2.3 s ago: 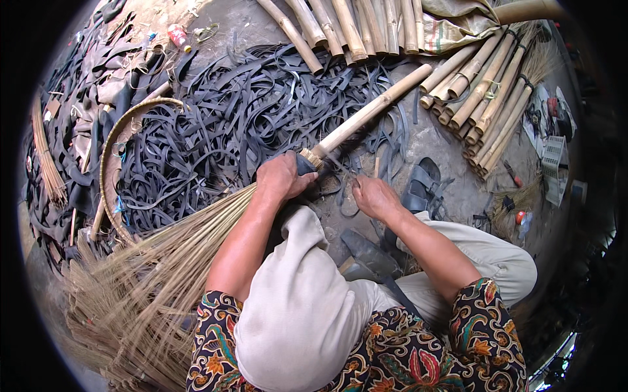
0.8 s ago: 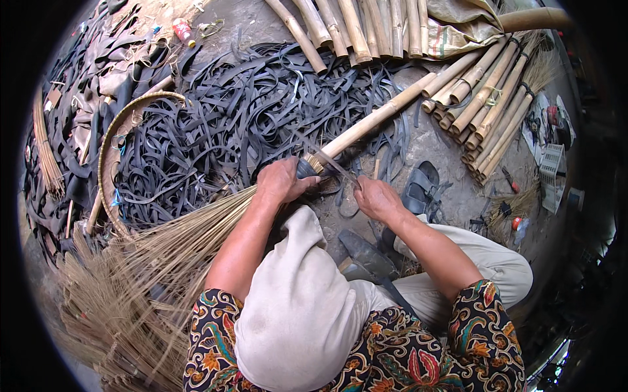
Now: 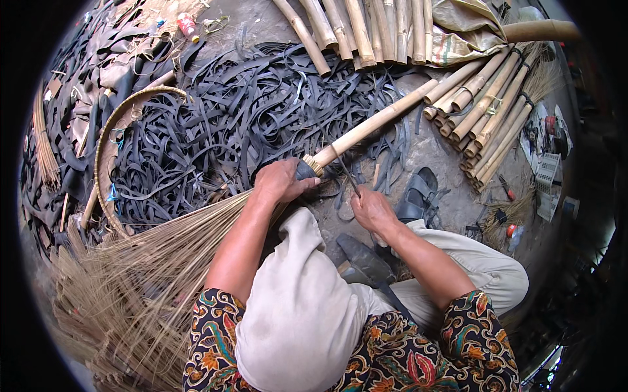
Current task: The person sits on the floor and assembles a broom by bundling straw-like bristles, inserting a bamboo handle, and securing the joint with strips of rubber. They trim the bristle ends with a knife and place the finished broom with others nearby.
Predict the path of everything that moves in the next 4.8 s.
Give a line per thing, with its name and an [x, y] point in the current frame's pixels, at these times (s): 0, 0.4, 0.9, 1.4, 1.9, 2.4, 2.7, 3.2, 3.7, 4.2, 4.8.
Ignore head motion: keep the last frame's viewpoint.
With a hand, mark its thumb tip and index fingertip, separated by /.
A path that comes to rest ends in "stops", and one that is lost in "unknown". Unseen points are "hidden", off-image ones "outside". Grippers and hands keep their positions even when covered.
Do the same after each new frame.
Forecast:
straw broom with bamboo handle: [279, 183] [277, 182] [278, 182] [279, 179] [278, 182] [276, 188] [282, 193] [278, 191] [280, 188] [294, 184] [290, 180]
knife with red and white handle: [356, 190] [356, 190] [360, 187] [360, 186] [359, 189] [381, 157] stops
black rubber strip: hidden hidden hidden hidden hidden hidden [317, 128] [303, 159] [317, 195] [441, 149] [358, 176]
left hand: [314, 184]/[291, 169] [311, 181]/[287, 164] [313, 186]/[289, 168] [314, 185]/[287, 157] [312, 196]/[286, 165] [293, 205]/[275, 175] [295, 208]/[281, 178] [297, 205]/[282, 179] [291, 205]/[278, 180] [297, 205]/[289, 175] [298, 206]/[274, 172]
right hand: [353, 197]/[358, 197] [356, 196]/[359, 195] [359, 196]/[363, 194] [360, 195]/[364, 193] [360, 194]/[364, 190] [303, 186]/[299, 167] [310, 131]/[322, 136] [295, 173]/[306, 160] [325, 207]/[327, 203] [445, 167]/[450, 163] [344, 181]/[346, 182]

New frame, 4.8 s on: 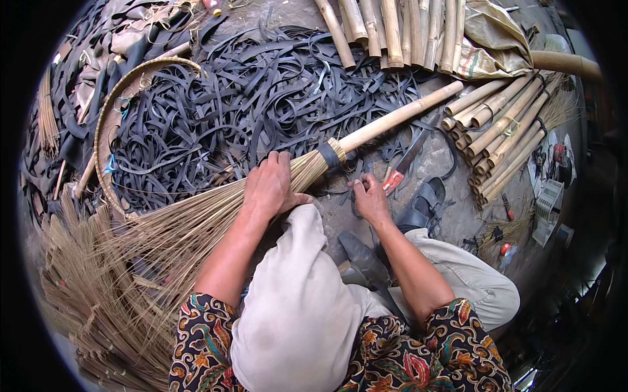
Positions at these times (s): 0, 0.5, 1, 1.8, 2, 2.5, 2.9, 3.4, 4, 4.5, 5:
straw broom with bamboo handle: [300, 171] [294, 170] [295, 171] [305, 201] [305, 205] [302, 172] [301, 170] [301, 164] [308, 207] [306, 165] [310, 166]
black rubber strip: [368, 176] [309, 168] [313, 172] [318, 197] [315, 203] [313, 162] [314, 169] [327, 194] [320, 206] [315, 163] [320, 163]
left hand: [306, 200]/[285, 161] [298, 189]/[286, 159] [307, 183]/[296, 151] [302, 229]/[306, 189] [306, 240]/[314, 203] [313, 191]/[298, 162] [314, 187]/[300, 161] [312, 184]/[294, 159] [312, 241]/[313, 208] [315, 186]/[297, 164] [317, 181]/[304, 161]
right hand: [353, 179]/[355, 180] [311, 161]/[309, 167] [314, 164]/[311, 171] [324, 173]/[327, 170] [318, 175]/[326, 167] [308, 147]/[324, 157] [319, 168]/[311, 180] [355, 233]/[355, 242] [324, 176]/[333, 170] [330, 168]/[333, 167] [326, 158]/[320, 174]

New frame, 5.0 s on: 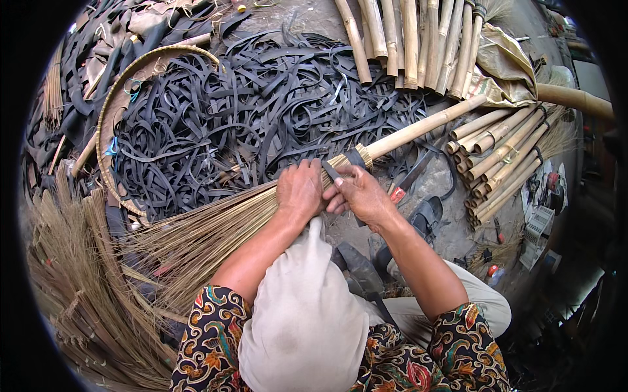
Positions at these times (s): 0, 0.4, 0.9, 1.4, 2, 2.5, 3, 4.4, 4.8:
straw broom with bamboo handle: [319, 174] [321, 178] [326, 179] [328, 174] [329, 198] [325, 179] [333, 177] [341, 179] [332, 178]
black rubber strip: [332, 173] [342, 188] [363, 208] [347, 210] [333, 198] [344, 177] [347, 178] [350, 178] [343, 175]
left hand: [324, 190]/[314, 169] [335, 190]/[312, 164] [336, 188]/[309, 165] [336, 183]/[314, 165] [340, 214]/[328, 192] [344, 193]/[319, 171] [341, 187]/[318, 167] [338, 189]/[317, 163] [328, 205]/[315, 176]
right hand: [338, 169]/[330, 183] [355, 190]/[346, 202] [382, 234]/[375, 244] [371, 257]/[368, 263] [336, 187]/[336, 175] [342, 169]/[343, 153] [345, 183]/[353, 185] [356, 185]/[365, 167] [361, 179]/[355, 154]

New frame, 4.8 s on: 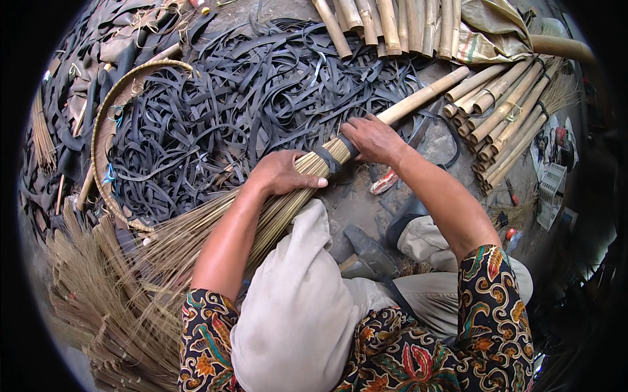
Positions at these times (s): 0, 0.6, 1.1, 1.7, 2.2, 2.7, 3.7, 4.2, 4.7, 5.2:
straw broom with bamboo handle: [316, 165] [315, 168] [210, 59] [180, 141] [119, 84] hidden outside stops
black rubber strip: [327, 160] [325, 159] [252, 50] [215, 131] [145, 70] hidden outside outside outside hidden
left hand: [324, 190]/[308, 162] [320, 160]/[305, 165] [235, 149]/[227, 112] [181, 144]/[172, 125] [84, 130]/[107, 107] outside/[359, 353] unknown
right hand: [357, 157]/[346, 132] [355, 153]/[345, 128] [282, 85]/[284, 32] [245, 176]/[258, 133] [361, 168]/[369, 155] [371, 80]/[379, 81] [522, 113]/[513, 93] [460, 162]/[464, 132] [486, 133]/[488, 113] [492, 137]/[489, 117]

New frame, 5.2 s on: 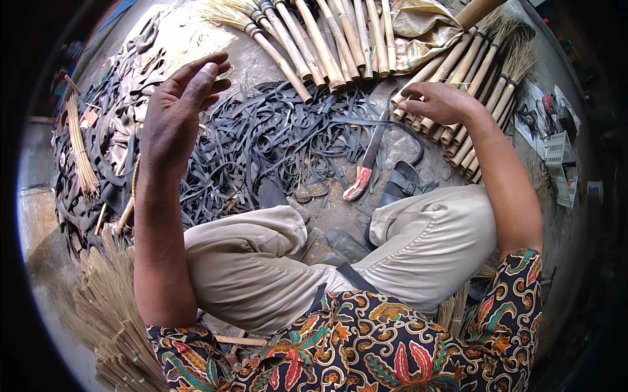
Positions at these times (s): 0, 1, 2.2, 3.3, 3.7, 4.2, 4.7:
left hand: [210, 64]/[225, 57] [212, 70]/[224, 59] [137, 78]/[149, 68] [156, 89]/[165, 88] [154, 242]/[163, 231] [180, 269]/[185, 264] [163, 273]/[157, 278]
right hand: [400, 106]/[406, 96] [401, 105]/[407, 99] [397, 78]/[399, 78] [259, 114]/[268, 108] [253, 110]/[265, 107] [352, 49]/[360, 49] [431, 64]/[441, 63]

